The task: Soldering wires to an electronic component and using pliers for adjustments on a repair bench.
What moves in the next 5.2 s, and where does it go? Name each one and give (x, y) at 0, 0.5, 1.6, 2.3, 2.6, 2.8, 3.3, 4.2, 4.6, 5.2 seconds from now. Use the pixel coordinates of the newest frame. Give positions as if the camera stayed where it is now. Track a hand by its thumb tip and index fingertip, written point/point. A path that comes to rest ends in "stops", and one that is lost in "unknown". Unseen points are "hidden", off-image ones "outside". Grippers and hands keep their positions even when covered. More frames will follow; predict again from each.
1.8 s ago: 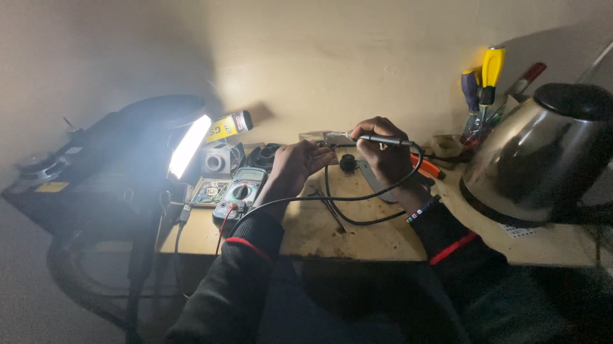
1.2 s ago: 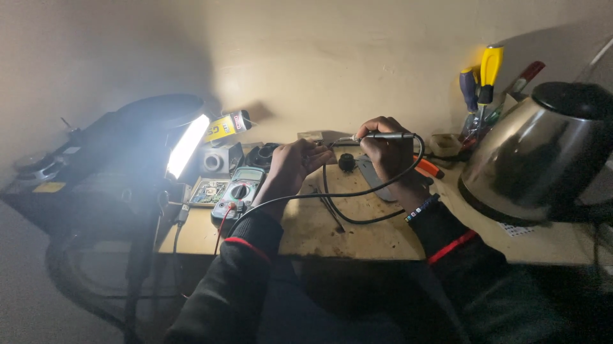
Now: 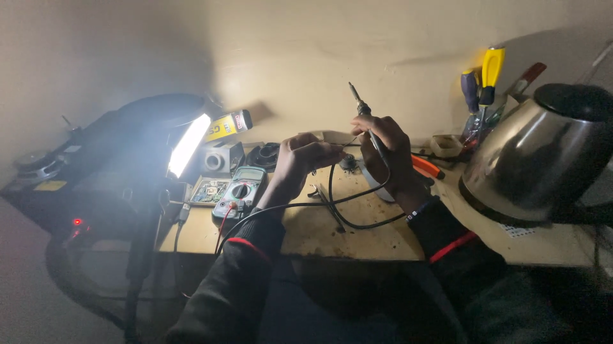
soldering iron: (367, 121) (365, 122) (367, 127) (373, 134) (376, 140) stops
left hand: (331, 144)/(330, 148) (331, 145)/(329, 150) (322, 140)/(326, 141) (325, 153)/(325, 151) (331, 154)/(328, 156) (334, 156)/(329, 157) stops
right hand: (362, 135)/(350, 123) (361, 142)/(349, 125) (358, 128)/(349, 122) (374, 115)/(362, 129) (375, 116)/(363, 140) (360, 130)/(360, 144) (367, 126)/(362, 146) (360, 135)/(363, 142) (366, 121)/(361, 144) (366, 125)/(362, 145)

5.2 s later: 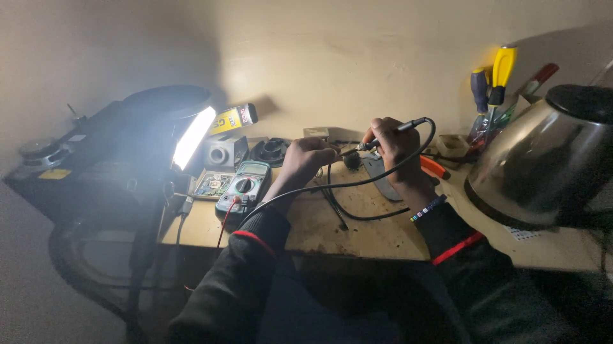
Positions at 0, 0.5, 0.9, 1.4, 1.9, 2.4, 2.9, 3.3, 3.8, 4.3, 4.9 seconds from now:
left hand: (337, 156)/(338, 156) (338, 154)/(338, 156) (336, 155)/(336, 156) (337, 153)/(336, 156) (337, 148)/(336, 149) (329, 145)/(328, 146) (347, 153)/(346, 154) (345, 164)/(345, 170) (344, 154)/(340, 157) (341, 164)/(338, 163) (337, 163)/(341, 161)
right hand: (372, 122)/(367, 142) (373, 119)/(365, 143) (373, 120)/(366, 142) (372, 120)/(365, 142) (381, 114)/(373, 133) (380, 131)/(373, 128) (378, 115)/(370, 127) (377, 116)/(368, 126) (378, 117)/(368, 128) (382, 117)/(374, 140) (376, 120)/(370, 141)

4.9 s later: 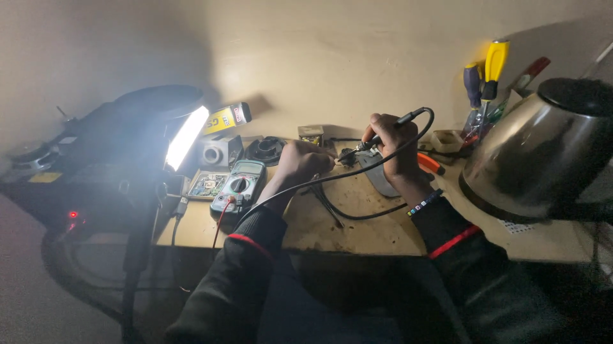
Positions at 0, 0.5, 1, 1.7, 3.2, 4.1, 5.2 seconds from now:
soldering iron: (374, 140) (374, 140) (374, 141) (374, 140) (373, 140) (375, 131) (362, 125)
left hand: (332, 160)/(336, 159) (332, 162)/(335, 160) (333, 160)/(335, 158) (333, 163)/(336, 161) (333, 163)/(336, 162) (332, 153)/(333, 154) (336, 144)/(323, 160)
right hand: (370, 117)/(365, 138) (369, 118)/(361, 138) (366, 116)/(360, 139) (368, 119)/(362, 140) (367, 119)/(362, 141) (381, 107)/(367, 128) (353, 123)/(351, 113)

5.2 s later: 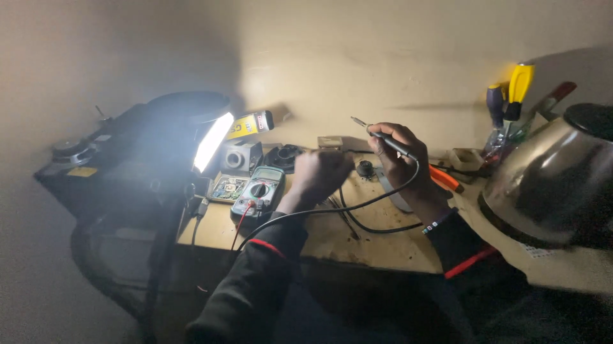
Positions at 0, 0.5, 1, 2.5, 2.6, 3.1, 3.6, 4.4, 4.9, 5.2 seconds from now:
soldering iron: (383, 139) (361, 124) (333, 144) (231, 175) stops
black power cord with white plug: (372, 230) (419, 235) (485, 245) (385, 233) (383, 232) (374, 227) (370, 233) stops
orange-handled cutting pliers: (443, 178) (443, 178) (443, 178) (437, 170) (436, 171) (436, 146) (403, 137) (386, 151) stops
left hand: (353, 156)/(339, 171) (409, 170)/(398, 173) (410, 150)/(408, 153) (349, 161)/(348, 157) (348, 160)/(346, 156) (351, 159)/(347, 155) (354, 165)/(356, 163) (357, 148)/(360, 139) stops
right hand: (373, 136)/(371, 126) (344, 135)/(344, 125) (326, 157)/(321, 151) (436, 175)/(435, 171) (437, 178)/(434, 172) (427, 149)/(445, 145) (397, 147)/(397, 138) (395, 165)/(388, 148) (391, 163)/(387, 147) (391, 161)/(387, 149)

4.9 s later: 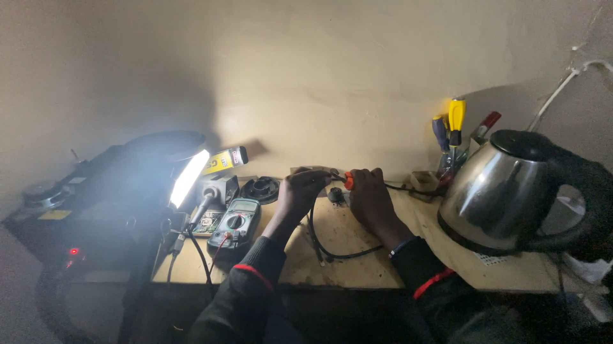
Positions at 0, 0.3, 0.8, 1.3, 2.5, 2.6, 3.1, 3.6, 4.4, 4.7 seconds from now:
orange-handled cutting pliers: (350, 181) (351, 181) (349, 180) (349, 180) (364, 177) (362, 176) (363, 174) (372, 171) (357, 180) (356, 182)
left hand: (329, 179)/(330, 173) (327, 179)/(328, 172) (329, 179)/(330, 173) (331, 180)/(332, 173) (337, 188)/(337, 181) (337, 190)/(339, 184) (341, 195)/(344, 186) (341, 181)/(340, 184) (331, 175)/(330, 176) (333, 175)/(331, 174)
right hand: (357, 190)/(353, 176) (357, 188)/(353, 177) (356, 187)/(351, 176) (350, 184)/(353, 178) (346, 178)/(349, 172) (346, 178)/(348, 172) (346, 178)/(349, 174) (348, 176)/(357, 168) (357, 180)/(355, 175) (360, 185)/(355, 179)

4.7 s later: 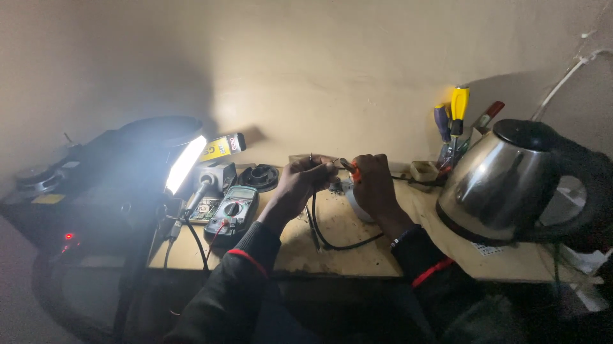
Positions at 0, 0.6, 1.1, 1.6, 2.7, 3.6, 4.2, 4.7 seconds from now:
orange-handled cutting pliers: (355, 172) (354, 173) (353, 174) (353, 173) (382, 161) (388, 159) (391, 155) (368, 165)
right hand: (359, 175)/(355, 169) (356, 174)/(350, 171) (348, 174)/(350, 168) (346, 170)/(353, 170) (386, 162)/(388, 155) (388, 157)/(395, 151) (391, 159)/(394, 146) (371, 167)/(367, 163)

